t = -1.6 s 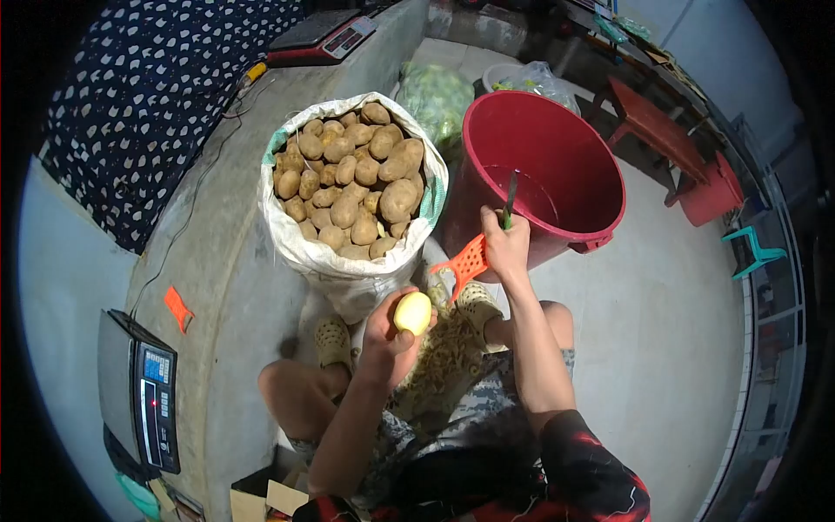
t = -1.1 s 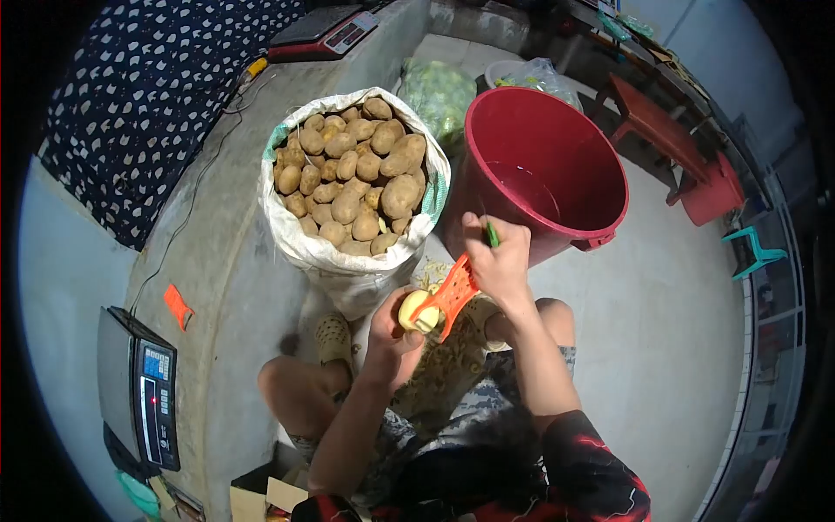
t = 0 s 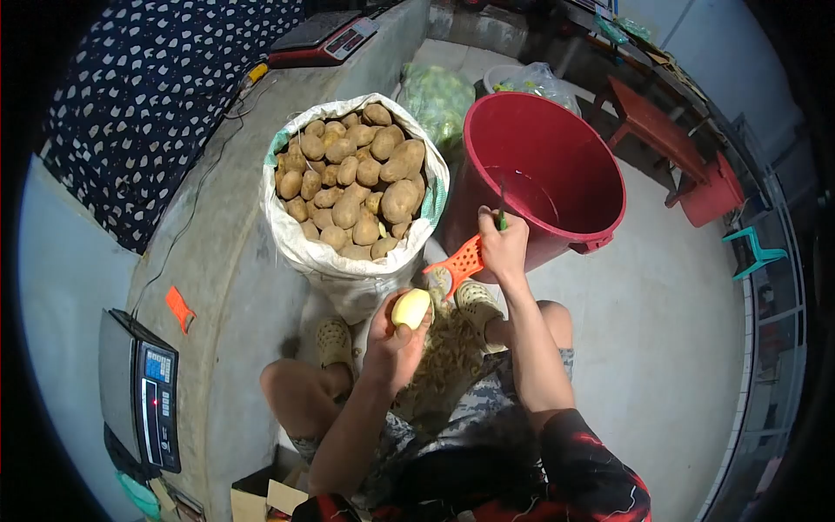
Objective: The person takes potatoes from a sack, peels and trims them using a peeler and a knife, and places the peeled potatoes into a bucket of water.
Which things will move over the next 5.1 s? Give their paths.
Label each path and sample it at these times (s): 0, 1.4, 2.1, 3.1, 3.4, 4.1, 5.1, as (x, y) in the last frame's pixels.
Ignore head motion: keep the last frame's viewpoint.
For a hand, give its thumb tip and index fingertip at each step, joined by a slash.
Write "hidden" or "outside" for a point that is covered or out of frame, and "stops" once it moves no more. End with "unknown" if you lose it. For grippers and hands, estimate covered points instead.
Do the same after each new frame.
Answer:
orange peeler: (462, 264) (466, 268) (471, 274) (455, 290) (454, 290) (458, 269) (518, 276)
green-handled knife: (502, 209) (503, 206) (493, 210) (491, 219) (487, 219) (508, 213) (550, 221)
potato: (411, 309) (424, 321) (425, 316) (417, 316) (417, 315) (413, 309) (457, 255)
left hand: (407, 327)/(408, 291) (426, 347)/(423, 301) (430, 344)/(423, 298) (423, 338)/(416, 295) (423, 334)/(413, 295) (403, 323)/(413, 296) (462, 255)/(456, 247)
right hand: (482, 209)/(490, 233) (480, 209)/(486, 236) (473, 217)/(485, 239) (466, 218)/(477, 242) (465, 219)/(475, 240) (482, 208)/(485, 229) (533, 220)/(538, 242)

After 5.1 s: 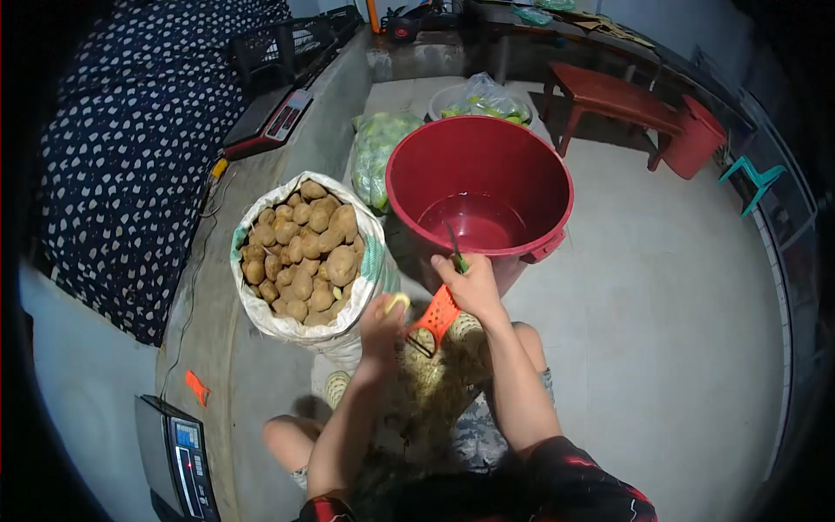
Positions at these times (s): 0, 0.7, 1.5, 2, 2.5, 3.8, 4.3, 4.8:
orange peeler: (437, 316) (468, 325) (397, 362) (394, 352) (389, 345) (387, 330) (377, 347) (375, 354)
green-handled knife: (458, 254) (474, 258) (393, 328) (401, 322) (399, 316) (388, 291) (373, 304) (372, 312)
potato: hidden hidden hidden hidden (256, 275) (352, 378) stops
left hand: (399, 305)/(396, 298) (450, 257)/(446, 237) (291, 352)/(286, 348) (271, 309)/(268, 303) (256, 271)/(250, 261) (353, 400)/(349, 359) (354, 388)/(347, 351) (354, 388)/(348, 355)
right hand: (438, 260)/(452, 278) (447, 273)/(470, 291) (410, 349)/(414, 341) (409, 331)/(405, 328) (386, 335)/(402, 321) (385, 301)/(395, 305) (373, 317)/(385, 316) (372, 322)/(382, 316)

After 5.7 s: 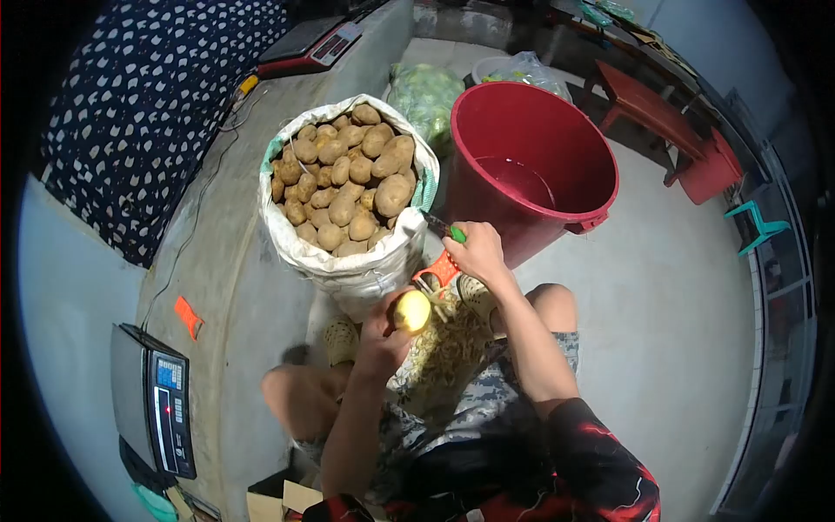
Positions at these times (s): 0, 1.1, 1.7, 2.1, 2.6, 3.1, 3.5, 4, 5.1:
orange peeler: (441, 270) (434, 295) (440, 274) (441, 271) (439, 282) (432, 298) (452, 266) (438, 284) (435, 301)
green-handled knife: (447, 230) (442, 247) (452, 231) (453, 231) (455, 235) (444, 246) (469, 225) (452, 233) (446, 248)
left hand: (413, 327)/(410, 288) (408, 326)/(399, 286) (401, 332)/(402, 289) (403, 336)/(402, 291) stops
right hand: (445, 239)/(457, 243) (439, 252)/(453, 251) (447, 240)/(455, 251) (447, 239)/(457, 250) (442, 246)/(453, 255) (437, 259)/(448, 253) (458, 233)/(467, 245) (440, 246)/(452, 255) (437, 262)/(453, 257)

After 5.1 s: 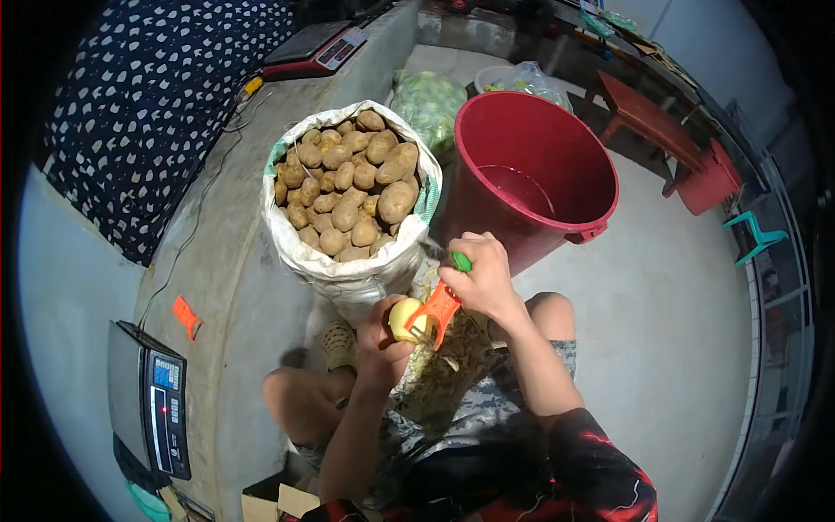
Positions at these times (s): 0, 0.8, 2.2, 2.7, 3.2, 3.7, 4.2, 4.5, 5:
orange peeler: (438, 308) (439, 306) (439, 299) (441, 290) (442, 289) (443, 280) (448, 275) (438, 300) (449, 270)
green-handled knife: (450, 256) (453, 252) (458, 247) (458, 240) (455, 240) (458, 235) (462, 233) (451, 247) (467, 231)
left hand: (408, 347)/(401, 297) (397, 344)/(399, 297) (401, 342)/(409, 296) (403, 349)/(412, 300) (412, 351)/(414, 299) (401, 355)/(408, 305) (391, 347)/(402, 299) (402, 344)/(401, 297) (382, 334)/(397, 294)
right hand: (441, 270)/(456, 265) (443, 261)/(457, 263) (448, 253)/(459, 254) (443, 249)/(457, 255) (447, 249)/(461, 256) (448, 247)/(458, 257) (447, 246)/(459, 256) (444, 254)/(456, 260) (454, 239)/(465, 251)

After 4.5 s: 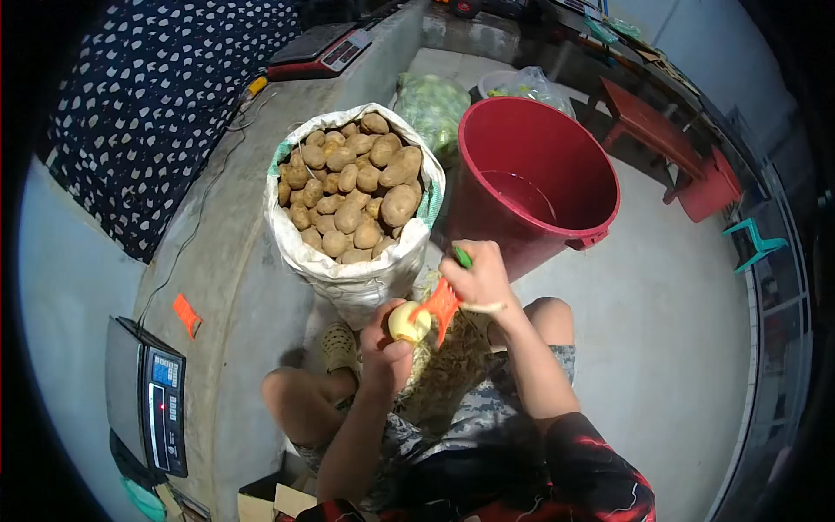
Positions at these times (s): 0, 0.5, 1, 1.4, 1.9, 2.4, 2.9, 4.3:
orange peeler: (440, 304) (451, 274) (413, 314) (415, 317) (421, 311) (432, 289) (431, 290) (427, 303)
green-handled knife: (454, 252) (469, 236) (431, 263) (429, 270) (428, 263) (446, 251) (453, 248) (437, 253)
potato: (408, 322) (404, 321) (386, 327) (396, 330) (401, 334) (393, 333) (379, 319) (398, 331)
left hand: (404, 347)/(403, 300) (385, 337)/(400, 298) (366, 304)/(377, 309) (383, 309)/(388, 311) (384, 314)/(392, 318) (382, 314)/(393, 322) (365, 299)/(383, 306) (379, 313)/(392, 317)
right hand: (446, 258)/(458, 264) (457, 243)/(467, 255) (426, 275)/(438, 274) (422, 279)/(437, 277) (423, 277)/(441, 271) (434, 262)/(446, 266) (442, 259)/(452, 259) (432, 265)/(441, 268)

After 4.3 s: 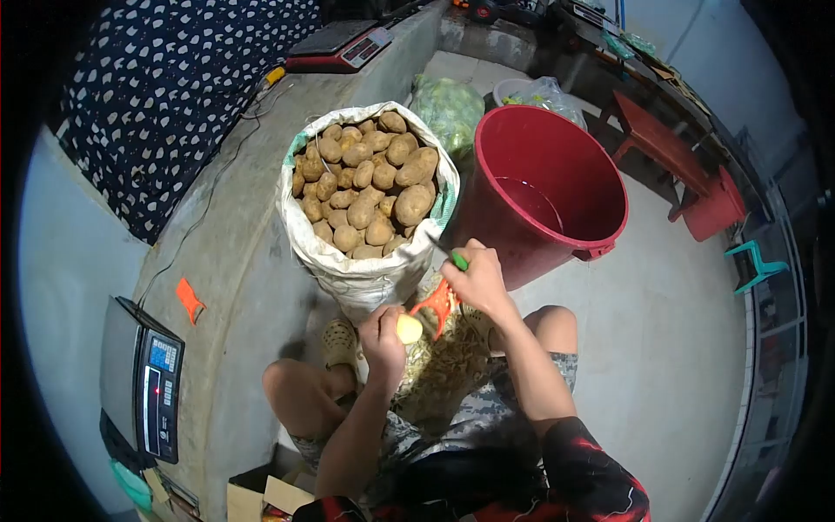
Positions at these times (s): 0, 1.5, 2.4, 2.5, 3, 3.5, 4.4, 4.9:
orange peeler: (437, 303) (460, 280) (497, 273) (525, 271) (582, 264) (560, 269) (504, 280) (462, 292)
green-handled knife: (450, 254) (490, 243) (531, 237) (552, 230) (596, 233) (584, 228) (528, 240) (483, 253)
potato: (407, 329) (405, 294) (439, 292) (459, 276) (546, 220) hidden hidden hidden
potato: hidden hidden hidden hidden hidden (336, 179) (343, 229) (411, 293)
left hand: (389, 310)/(402, 315) (395, 305)/(392, 278) (438, 304)/(434, 282) (458, 285)/(455, 265) (544, 226)/(548, 214) (333, 186)/(329, 170) (333, 236)/(336, 213) (407, 307)/(409, 269)
right hand: (445, 266)/(453, 269) (480, 248)/(487, 252) (514, 240)/(516, 253) (527, 233)/(527, 250) (575, 230)/(576, 248) (560, 234)/(559, 241) (513, 246)/(517, 260) (473, 258)/(477, 267)

